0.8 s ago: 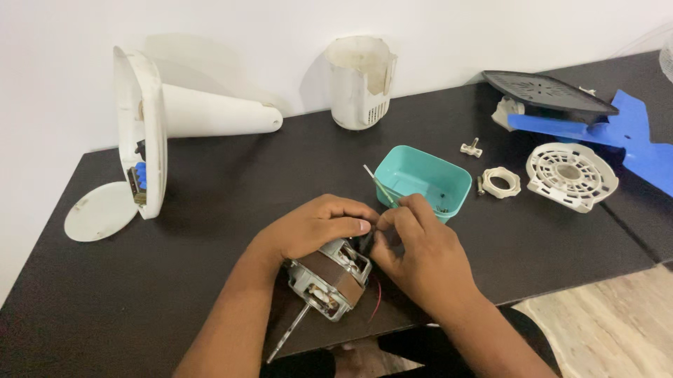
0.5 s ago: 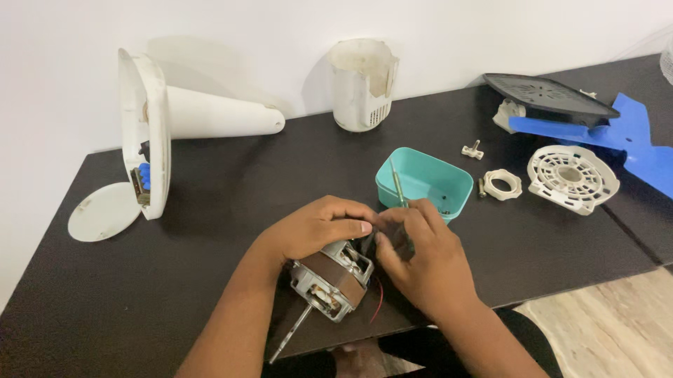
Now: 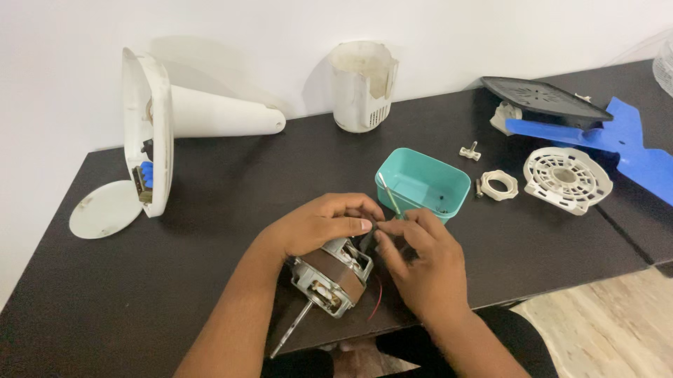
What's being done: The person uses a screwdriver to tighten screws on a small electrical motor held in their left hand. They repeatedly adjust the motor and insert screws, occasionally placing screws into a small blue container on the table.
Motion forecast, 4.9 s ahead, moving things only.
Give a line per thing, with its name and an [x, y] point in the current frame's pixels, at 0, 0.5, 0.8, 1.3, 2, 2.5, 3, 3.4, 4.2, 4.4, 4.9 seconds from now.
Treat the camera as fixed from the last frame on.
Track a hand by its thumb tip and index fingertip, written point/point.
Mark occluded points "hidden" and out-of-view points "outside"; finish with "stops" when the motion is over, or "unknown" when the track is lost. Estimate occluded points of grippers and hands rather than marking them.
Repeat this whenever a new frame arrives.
small metal electric motor: [332, 273] [333, 272] [333, 273] [336, 273] [335, 273] [335, 278] [349, 300] [351, 295] [352, 305] [347, 307] [339, 267]
green screwdriver: [397, 209] [397, 199] [394, 200] [398, 206] [399, 206] [399, 210] [399, 211] [412, 214] [408, 217] [425, 211] [509, 202]
left hand: [368, 225]/[380, 224] [370, 227]/[382, 228] [369, 227]/[383, 228] [368, 224]/[369, 225] [366, 226]/[375, 226] [373, 229]/[380, 227] [381, 258]/[378, 240] [377, 250]/[380, 234] [375, 253]/[378, 235] [376, 249]/[368, 224] [396, 231]/[404, 142]
right hand: [379, 237]/[386, 224] [379, 238]/[390, 226] [382, 239]/[390, 223] [377, 241]/[384, 222] [383, 239]/[393, 227] [385, 246]/[395, 236] [388, 247]/[399, 235] [396, 246]/[402, 233] [388, 250]/[399, 237] [404, 246]/[415, 237] [486, 221]/[485, 222]

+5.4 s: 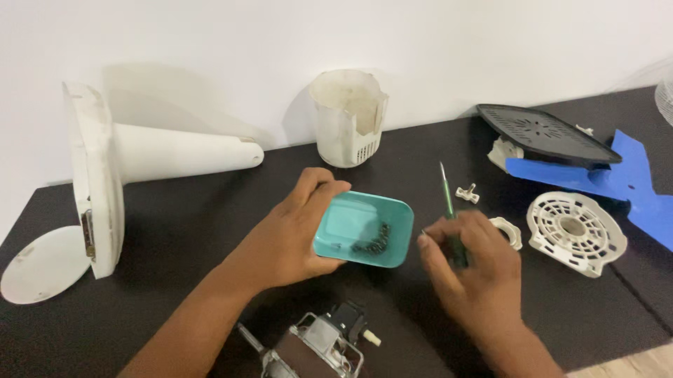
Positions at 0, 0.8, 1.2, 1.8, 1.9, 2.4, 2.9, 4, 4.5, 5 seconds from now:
green screwdriver: [450, 208] [339, 148] [353, 131] [348, 129] [346, 131] [309, 163] [304, 168] stops
teal plastic container with screws: [363, 229] [306, 194] [299, 180] [318, 184] [323, 192] [305, 230] [295, 231] [290, 233] [293, 233] [296, 232]
left hand: [338, 262]/[344, 191] [305, 225]/[270, 167] [302, 212]/[246, 156] [337, 235]/[263, 164] [326, 222]/[281, 175] [296, 238]/[302, 228] [298, 249]/[303, 243] [300, 232]/[304, 227] [303, 216]/[311, 207] [296, 210]/[311, 196]
right hand: [426, 240]/[436, 236] [329, 181]/[329, 166] [345, 150]/[343, 141] [367, 141]/[346, 147] [358, 145]/[340, 152] [317, 178]/[305, 181] [309, 179]/[299, 185] [304, 184]/[295, 186] stops

